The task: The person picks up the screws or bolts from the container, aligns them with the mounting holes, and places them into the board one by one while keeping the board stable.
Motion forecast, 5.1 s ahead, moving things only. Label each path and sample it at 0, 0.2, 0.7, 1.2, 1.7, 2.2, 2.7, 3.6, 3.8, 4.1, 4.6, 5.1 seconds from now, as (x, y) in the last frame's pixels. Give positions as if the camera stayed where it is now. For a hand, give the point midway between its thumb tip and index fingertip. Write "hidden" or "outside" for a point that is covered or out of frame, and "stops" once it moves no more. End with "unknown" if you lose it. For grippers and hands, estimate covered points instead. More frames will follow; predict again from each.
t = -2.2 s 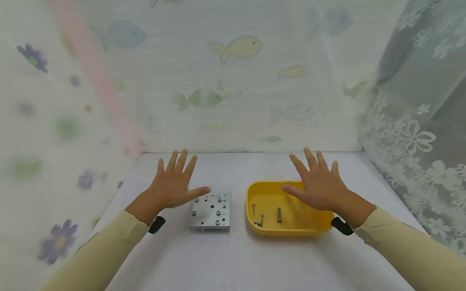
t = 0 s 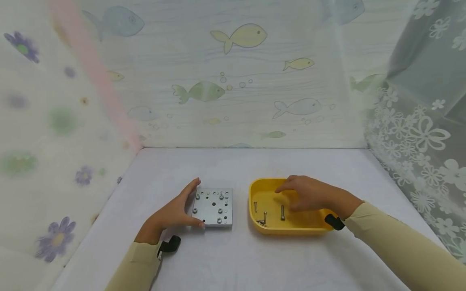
large silver bolt: (282, 213) (282, 213) (282, 213) (282, 212) (282, 212) (281, 212) (281, 209) (281, 203) (280, 200) (278, 195) (269, 184) (252, 184)
right hand: (281, 202) (280, 206) (280, 214) (279, 214) (280, 213) (279, 214) (279, 211) (281, 204) (279, 201) (276, 194) (268, 183) (251, 184)

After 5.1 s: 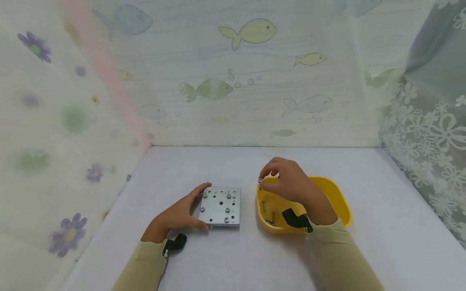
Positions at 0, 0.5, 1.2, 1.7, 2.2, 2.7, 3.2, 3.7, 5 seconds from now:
large silver bolt: (260, 184) (245, 185) (229, 194) (223, 200) (223, 203) stops
right hand: (259, 183) (243, 185) (226, 192) (221, 197) (221, 200) (221, 203) (221, 204) (224, 200) (231, 189)

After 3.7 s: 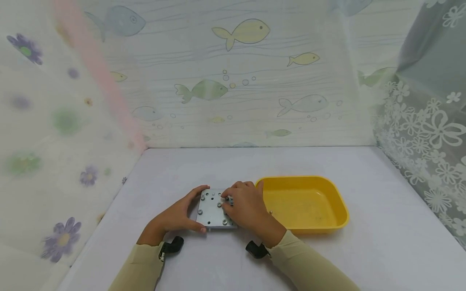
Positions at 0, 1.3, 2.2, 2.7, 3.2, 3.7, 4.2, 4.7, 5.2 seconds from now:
right hand: (221, 200) (227, 190) (253, 187) (259, 189) (259, 186) (259, 190) (256, 200) (258, 203) (262, 204)

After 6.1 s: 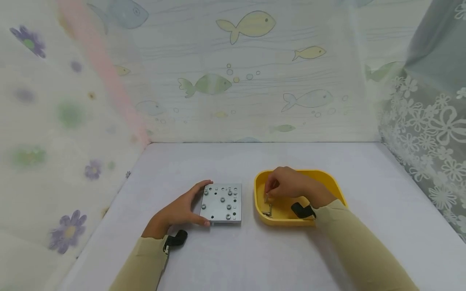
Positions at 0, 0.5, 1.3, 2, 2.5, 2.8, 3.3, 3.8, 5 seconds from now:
thin silver screw: (265, 198) (264, 195) (252, 195) (237, 208) (234, 212) stops
right hand: (265, 196) (263, 192) (251, 194) (237, 206) (233, 211) (232, 211) stops

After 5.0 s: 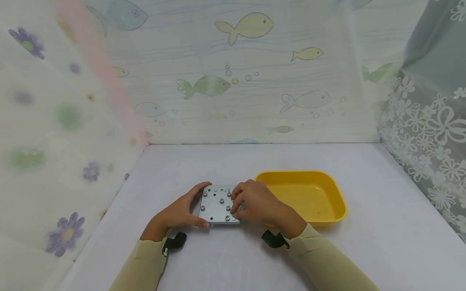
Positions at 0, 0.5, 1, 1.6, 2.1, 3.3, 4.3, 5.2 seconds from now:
right hand: (231, 215) (230, 215) (238, 204) (262, 182) (269, 178) (271, 182) (270, 201) (271, 212)

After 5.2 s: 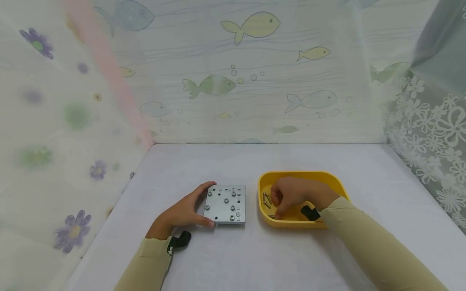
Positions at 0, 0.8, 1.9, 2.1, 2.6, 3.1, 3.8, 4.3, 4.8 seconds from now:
medium silver bolt: (272, 216) (270, 208) (271, 208) (272, 208) (273, 206) (269, 198) (258, 187) (250, 186) (242, 190)
right hand: (276, 212) (274, 208) (270, 207) (272, 207) (275, 203) (271, 195) (258, 185) (251, 183) (243, 187)

